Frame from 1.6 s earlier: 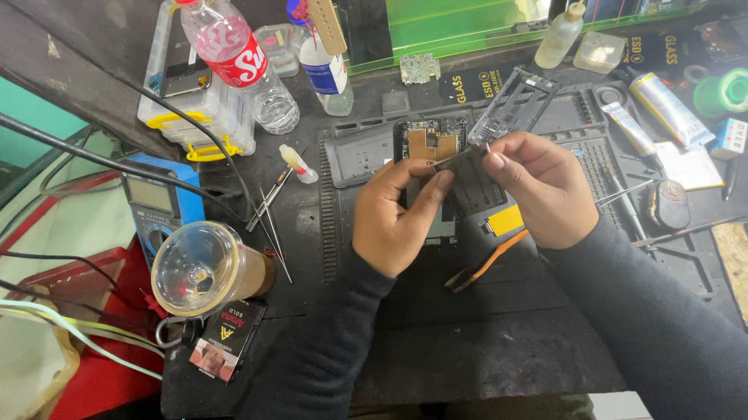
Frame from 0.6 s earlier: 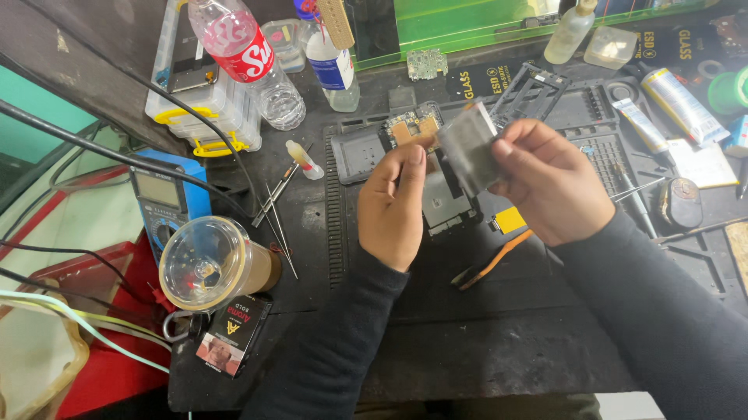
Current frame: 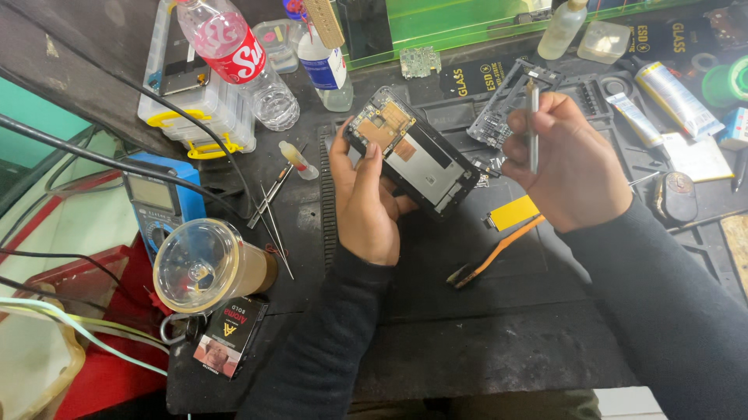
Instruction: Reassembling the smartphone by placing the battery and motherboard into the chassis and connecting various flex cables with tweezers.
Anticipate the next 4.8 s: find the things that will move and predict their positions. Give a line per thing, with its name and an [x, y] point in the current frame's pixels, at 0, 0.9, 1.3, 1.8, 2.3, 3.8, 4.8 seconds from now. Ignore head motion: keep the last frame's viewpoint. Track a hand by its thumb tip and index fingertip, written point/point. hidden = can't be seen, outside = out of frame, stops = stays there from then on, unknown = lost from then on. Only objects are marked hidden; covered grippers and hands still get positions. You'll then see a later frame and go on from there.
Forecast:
grey flat phone battery: [533, 128] [465, 175] [463, 173] [464, 176] [460, 177] [460, 175] [451, 174]
black smartphone chassis with motherboard: [413, 152] [443, 166] [440, 165] [445, 175] [442, 176] [444, 174] [437, 172]
left hand: [372, 152]/[358, 125] [420, 177]/[393, 154] [389, 161]/[389, 157] [398, 188]/[402, 146] [410, 188]/[397, 151] [422, 172]/[388, 137] [409, 168]/[365, 124]
right hand: [534, 123]/[545, 125] [452, 204]/[460, 144] [450, 206]/[461, 168] [460, 212]/[461, 186] [457, 208]/[459, 187] [455, 205]/[458, 189] [447, 219]/[453, 175]

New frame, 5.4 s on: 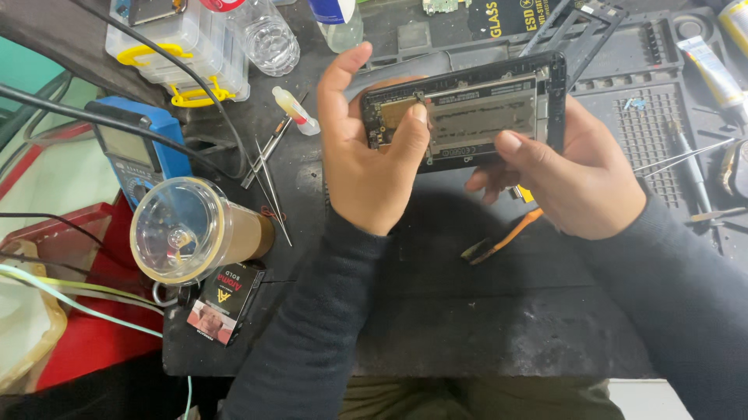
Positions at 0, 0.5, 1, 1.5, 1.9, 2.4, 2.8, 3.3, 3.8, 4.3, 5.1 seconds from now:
grey flat phone battery: [484, 118] [548, 98] [537, 119] [551, 128] [546, 113] [549, 119] [543, 126] [541, 128] [519, 140] [531, 160] [534, 165]
black smartphone chassis with motherboard: [465, 115] [536, 112] [525, 138] [541, 145] [530, 123] [531, 116] [526, 123] [519, 126] [501, 138] [527, 157] [532, 165]
left hand: [420, 118]/[371, 58] [506, 217]/[482, 135] [461, 139]/[475, 141] [485, 141]/[494, 146] [406, 169]/[446, 81] [453, 142]/[459, 111] [483, 159]/[474, 122] [479, 145]/[467, 127] [457, 142]/[451, 136] [477, 175]/[502, 131] [499, 169]/[517, 126]
right hand: [505, 146]/[489, 121] [592, 77]/[555, 92] [566, 95]/[553, 129] [561, 105]/[502, 99] [549, 118]/[516, 65] [572, 112]/[556, 121] [532, 162]/[512, 112] [562, 114]/[519, 136] [492, 173]/[498, 149] [539, 163]/[524, 142] [508, 153]/[502, 163]

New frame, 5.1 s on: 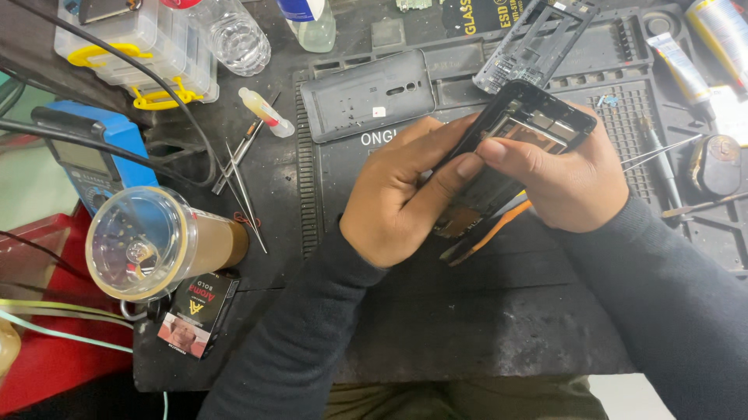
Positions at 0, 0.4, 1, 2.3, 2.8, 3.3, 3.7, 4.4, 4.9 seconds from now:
grey flat phone battery: [505, 163] [497, 159] [496, 153] [463, 148] [465, 154] [443, 141] [443, 142] [447, 151] [455, 153]
black smartphone chassis with motherboard: [503, 163] [495, 161] [492, 159] [462, 155] [464, 159] [443, 151] [442, 150] [447, 156] [454, 158]
left hand: [469, 168]/[487, 124] [470, 163]/[485, 128] [473, 150]/[484, 118] [440, 135]/[459, 108] [466, 159]/[472, 123] [453, 137]/[446, 119] [460, 140]/[450, 123] [469, 155]/[457, 132] [477, 157]/[468, 133]
right hand: [479, 152]/[475, 162] [472, 143]/[475, 135] [491, 119]/[479, 119] [503, 130]/[463, 123] [499, 128]/[520, 179] [492, 152]/[450, 130] [478, 151]/[455, 149] [496, 141]/[492, 175] [504, 132]/[539, 177]

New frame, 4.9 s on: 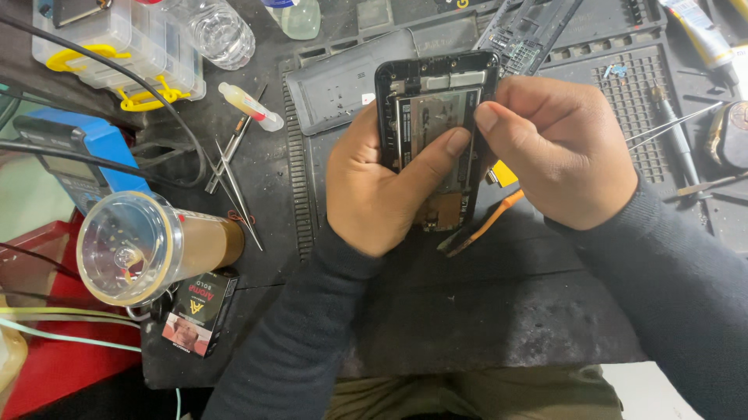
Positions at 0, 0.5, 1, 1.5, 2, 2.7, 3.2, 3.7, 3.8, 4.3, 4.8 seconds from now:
grey flat phone battery: [437, 140] [420, 130] [415, 126] [407, 127] [399, 121] [396, 123] [405, 130] [409, 142] [409, 143] [404, 141] [421, 105]
black smartphone chassis with motherboard: [437, 145] [420, 139] [416, 134] [408, 133] [399, 126] [397, 125] [406, 139] [402, 157] [403, 156] [400, 154] [410, 122]
left hand: [458, 143]/[450, 118] [451, 136]/[436, 110] [446, 130]/[433, 109] [434, 126]/[427, 116] [420, 119]/[410, 104] [422, 124]/[418, 110] [425, 124]/[423, 123] [410, 166]/[383, 104] [406, 171]/[384, 116] [409, 177]/[390, 108] [348, 115]/[351, 75]
right hand: [490, 113]/[530, 160] [486, 126]/[440, 130] [457, 146]/[458, 145] [453, 145]/[464, 141] [451, 141]/[444, 102] [449, 142]/[446, 92] [472, 125]/[470, 55] [454, 133]/[443, 84] [456, 129]/[451, 79] [458, 131]/[455, 74] [489, 97]/[490, 26]

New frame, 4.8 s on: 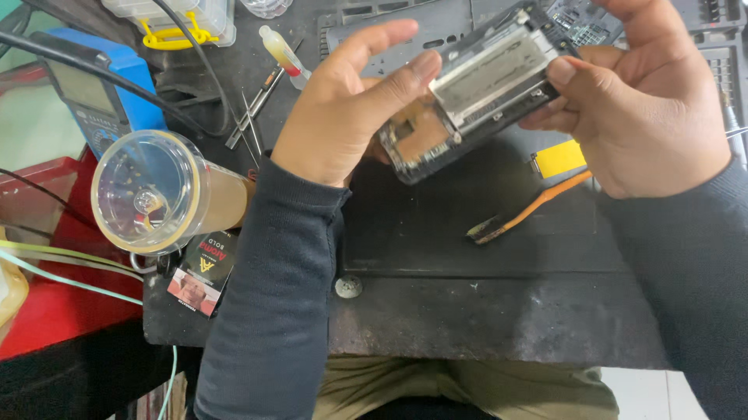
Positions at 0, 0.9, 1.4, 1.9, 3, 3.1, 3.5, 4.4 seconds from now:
grey flat phone battery: [491, 75] [501, 63] [507, 59] [518, 65] [539, 28] [552, 37] [575, 59] [584, 20]
black smartphone chassis with motherboard: [475, 92] [485, 74] [489, 69] [496, 73] [511, 44] [521, 53] [541, 75] [550, 48]
left hand: [428, 69]/[418, 32] [456, 94]/[400, 32] [459, 101]/[404, 9] [475, 104]/[412, 1] [486, 97]/outside [496, 107]/outside [504, 113]/outside [500, 113]/[464, 0]
right hand: [562, 76]/outside [588, 67]/outside [581, 71]/[603, 4] [530, 107]/[605, 22] [572, 148]/[562, 123] [584, 155]/[576, 135] [599, 177]/[585, 167] [623, 99]/[579, 104]

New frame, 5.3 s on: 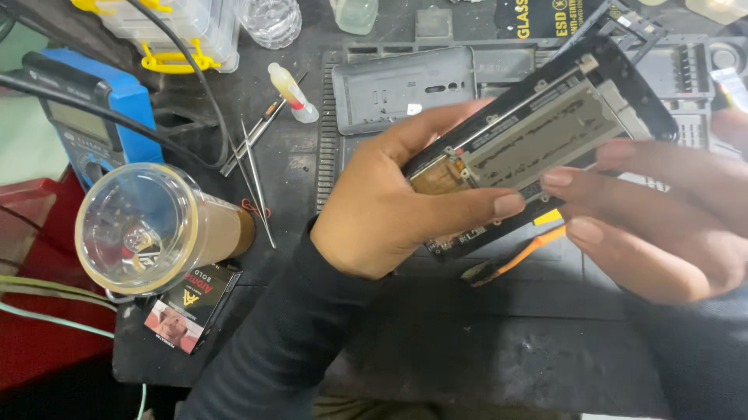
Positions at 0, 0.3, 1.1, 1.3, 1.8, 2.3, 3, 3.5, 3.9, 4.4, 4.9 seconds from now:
grey flat phone battery: [540, 138] [556, 114] [481, 155] [483, 153] [484, 155] [482, 160] [470, 177] [463, 181] [481, 191] [487, 191] [499, 204]
black smartphone chassis with motherboard: [526, 149] [554, 122] [482, 159] [483, 158] [484, 159] [482, 163] [472, 176] [464, 181] [481, 191] [488, 189] [501, 197]
left hand: [517, 207]/[498, 116] [522, 187]/[502, 146] [517, 172]/[490, 133] [518, 174]/[491, 137] [523, 174]/[490, 139] [534, 178]/[505, 144] [527, 192]/[507, 171] [514, 184]/[505, 176] [524, 177]/[516, 167] [535, 188]/[512, 181] [542, 213]/[546, 186]
right hand: [594, 252]/[584, 228] [643, 154]/[660, 94] [521, 193]/[510, 166] [525, 191]/[510, 173] [526, 182]/[516, 171] [519, 188]/[521, 182] [510, 208]/[525, 198] [510, 215]/[521, 207] [537, 186]/[536, 181] [533, 191]/[539, 180] [543, 197]/[564, 193]

